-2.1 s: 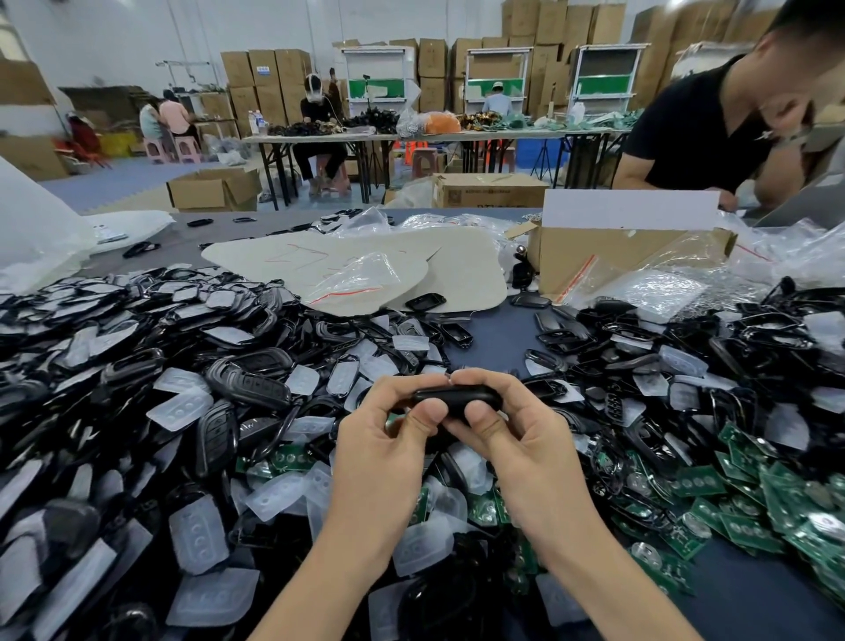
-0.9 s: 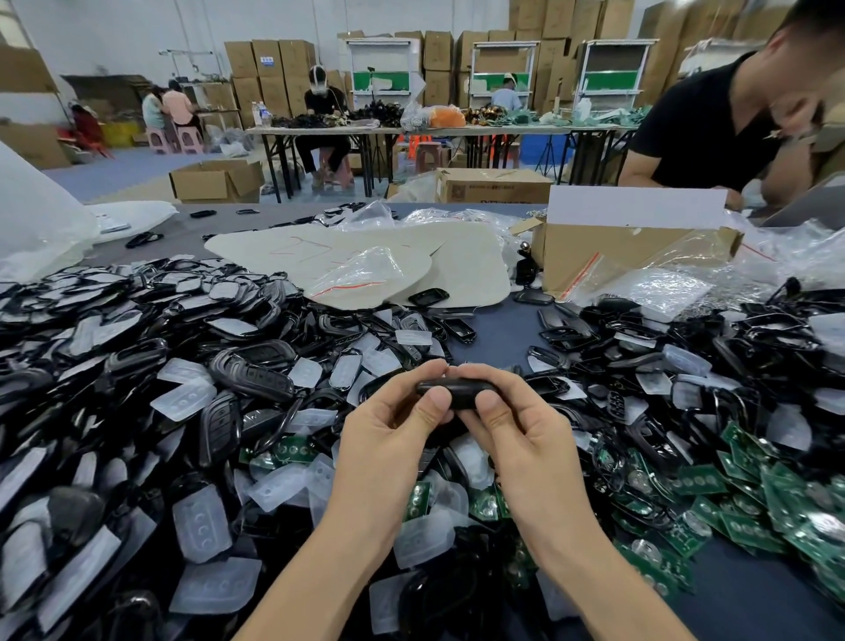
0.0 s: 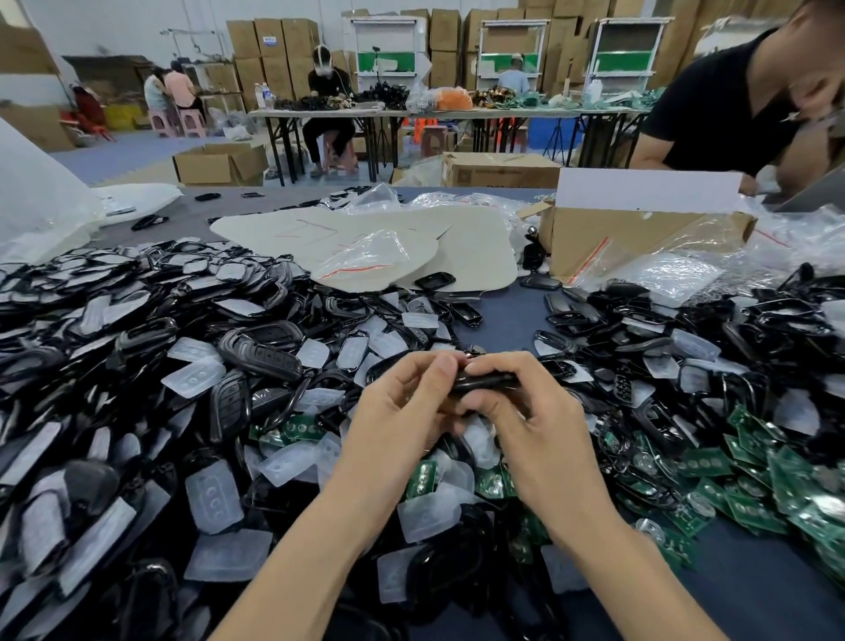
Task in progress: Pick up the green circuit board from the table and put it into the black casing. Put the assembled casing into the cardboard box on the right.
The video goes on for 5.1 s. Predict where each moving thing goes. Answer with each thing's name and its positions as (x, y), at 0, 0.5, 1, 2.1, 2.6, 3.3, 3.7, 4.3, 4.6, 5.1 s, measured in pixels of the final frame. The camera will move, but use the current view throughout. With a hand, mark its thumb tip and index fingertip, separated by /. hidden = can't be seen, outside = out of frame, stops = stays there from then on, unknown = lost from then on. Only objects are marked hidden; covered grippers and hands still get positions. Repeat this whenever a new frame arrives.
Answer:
black key fob: (478, 382) (472, 381) (476, 371) (465, 384) (467, 381) (482, 364) (722, 464) hidden hidden hidden
left hand: (454, 359)/(472, 359) (441, 378)/(471, 361) (442, 369)/(463, 347) (432, 402)/(476, 358) (462, 394)/(484, 354) (466, 384)/(469, 351) (704, 481)/(707, 453) unknown
right hand: (471, 390)/(465, 365) (463, 386)/(467, 369) (480, 377)/(488, 360) (469, 389)/(465, 364) (477, 383)/(477, 371) (504, 367)/(496, 346) (748, 450)/(718, 426) unknown

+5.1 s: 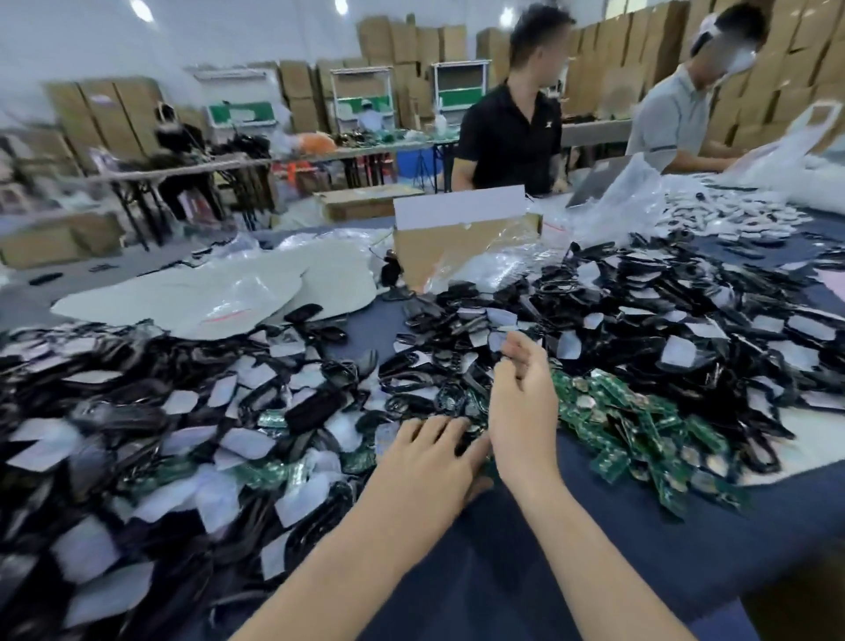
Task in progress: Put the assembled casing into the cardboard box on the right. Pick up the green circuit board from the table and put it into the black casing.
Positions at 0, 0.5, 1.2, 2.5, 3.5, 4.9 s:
green circuit board: hidden (345, 374) (259, 366) (310, 365) (302, 367) (301, 365)
black casing half: hidden hidden (349, 353) (357, 346) (317, 359) (305, 360)
left hand: (485, 485)/(477, 451) (338, 352)/(350, 370) (265, 365)/(273, 354) (304, 368)/(312, 354) (291, 360)/(281, 352) (293, 362)/(287, 343)
right hand: (505, 356)/(504, 329) (432, 319)/(418, 302) (353, 356)/(353, 351) (351, 345)/(353, 336) (331, 367)/(335, 362) (320, 366)/(328, 359)

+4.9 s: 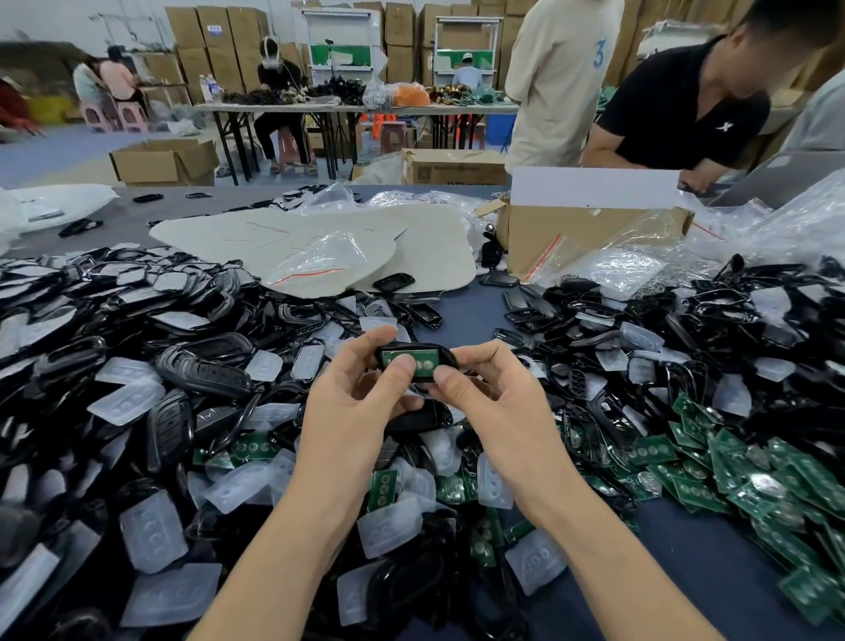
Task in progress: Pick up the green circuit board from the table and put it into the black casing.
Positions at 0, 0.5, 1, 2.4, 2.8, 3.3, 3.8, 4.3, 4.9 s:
green circuit board: (413, 362) (413, 364) (468, 375) (486, 383) (478, 387) (484, 366) (470, 368) (472, 370) (476, 363)
black casing half: (420, 357) (417, 360) (472, 362) (494, 369) (485, 373) (482, 363) (467, 366) (474, 369) (476, 368)
black casing cover with grey button pad: (306, 362) (306, 362) (306, 362) (306, 362) (316, 356) (325, 349) (349, 327) (399, 353) (395, 364)
left hand: (408, 358)/(400, 330) (411, 361)/(413, 342) (449, 376)/(455, 387) (478, 421)/(467, 443) (355, 330)/(360, 357) (319, 350)/(294, 353) (357, 315)/(340, 322) (401, 352)/(399, 350) (404, 361)/(411, 358)
right hand: (437, 368)/(446, 361) (440, 372)/(440, 356) (466, 342)/(453, 344) (487, 357)/(477, 342) (476, 362)/(465, 345) (455, 360)/(464, 334) (454, 369)/(451, 347) (467, 352)/(454, 345) (468, 350)/(447, 344)

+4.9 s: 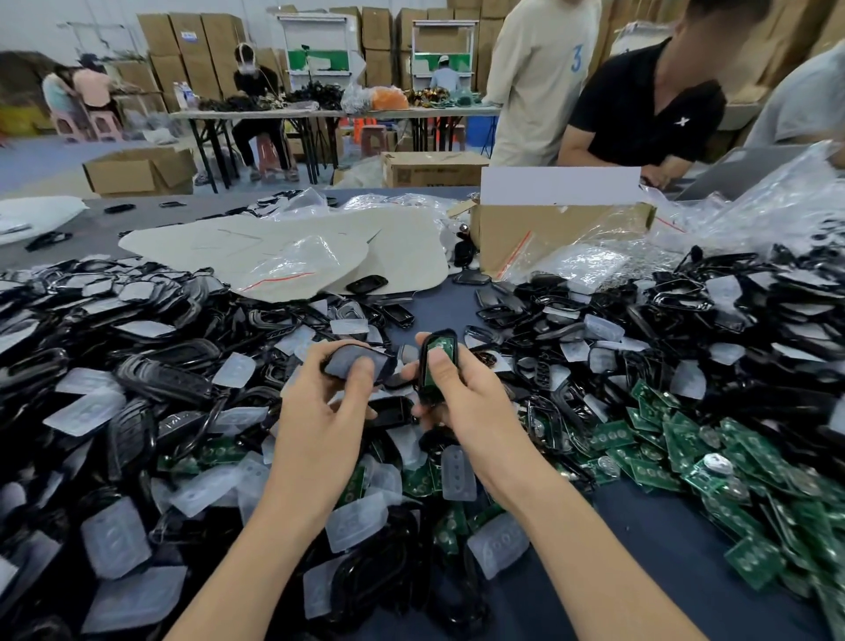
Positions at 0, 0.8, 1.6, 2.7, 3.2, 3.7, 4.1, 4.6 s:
green circuit board: (437, 359) (417, 369) (402, 367) hidden hidden hidden hidden hidden
black casing half: (437, 363) (417, 376) (401, 377) (404, 363) (386, 364) stops
black casing cover with grey button pad: (357, 363) (379, 369) (369, 371) (367, 379) (374, 363) (372, 363) (377, 364) (373, 370)
left hand: (366, 360)/(372, 356) (382, 373)/(371, 338) (379, 383)/(366, 357) (381, 372)/(389, 326) (385, 367)/(398, 339) (374, 368)/(391, 349) (383, 368)/(395, 338) (387, 374)/(385, 337)
right hand: (430, 347)/(409, 342) (407, 373)/(392, 380) (397, 378)/(377, 382) (387, 373)/(389, 346) (374, 389)/(374, 352) (367, 394)/(367, 358) (376, 385)/(381, 350) (379, 397)/(389, 350)

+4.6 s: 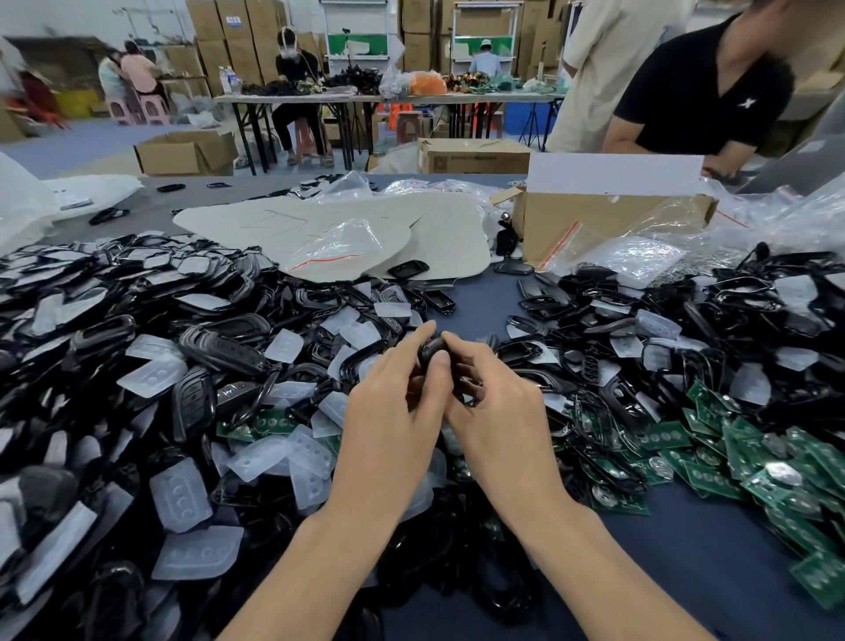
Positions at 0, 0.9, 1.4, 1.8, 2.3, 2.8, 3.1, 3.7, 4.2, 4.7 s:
black casing cover with grey button pad: (429, 352) (424, 346) (440, 362) (435, 355) (434, 359) (440, 361) (443, 362) (435, 350) stops
left hand: (440, 356)/(437, 320) (431, 342)/(442, 317) (412, 341)/(434, 345) (412, 336)/(424, 339) (412, 344)/(433, 346) (422, 348)/(443, 348) (429, 349)/(447, 344) (410, 329)/(429, 336) (421, 343)/(428, 330) (420, 353)/(427, 334)
right hand: (428, 380)/(440, 334) (417, 374)/(424, 342) (458, 344)/(421, 345) (446, 352)/(425, 331) (454, 354)/(428, 339) (453, 355)/(438, 346) (452, 352)/(432, 342) (428, 368)/(432, 318) (449, 355)/(433, 335) (448, 356)/(431, 334)

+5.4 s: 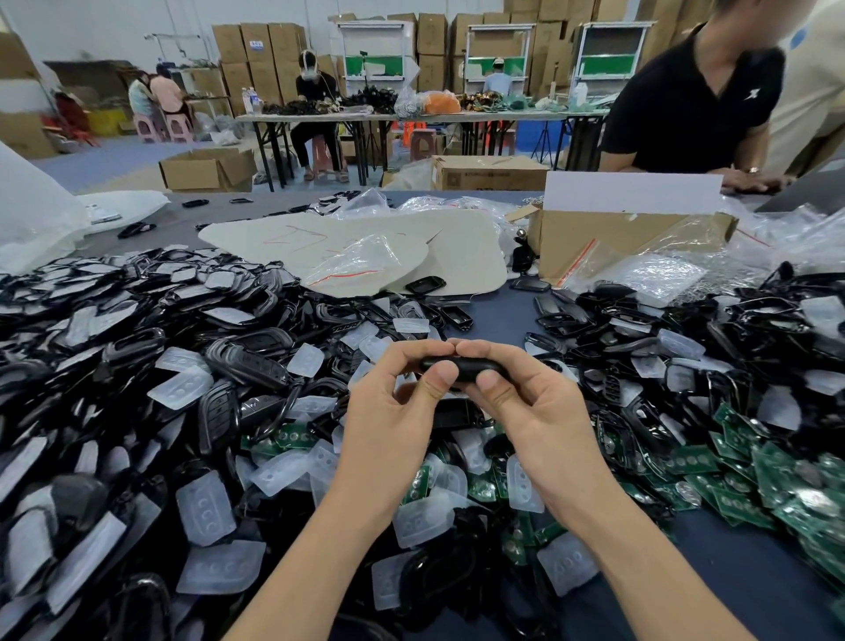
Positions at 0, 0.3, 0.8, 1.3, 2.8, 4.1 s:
black casing half: (465, 370) (461, 368) (462, 370) (466, 386) (462, 394) (459, 395)
black casing cover with grey button pad: (465, 363) (461, 361) (461, 364) (464, 381) (461, 390) (458, 391)
left hand: (451, 362)/(456, 348) (445, 365)/(458, 349) (439, 369)/(459, 351) (439, 354)/(464, 365) (424, 417)/(454, 377) (440, 407)/(470, 363)
right hand: (474, 372)/(457, 347) (468, 372)/(459, 345) (465, 374)/(458, 356) (453, 394)/(450, 367) (467, 395)/(450, 375) (482, 397)/(460, 382)

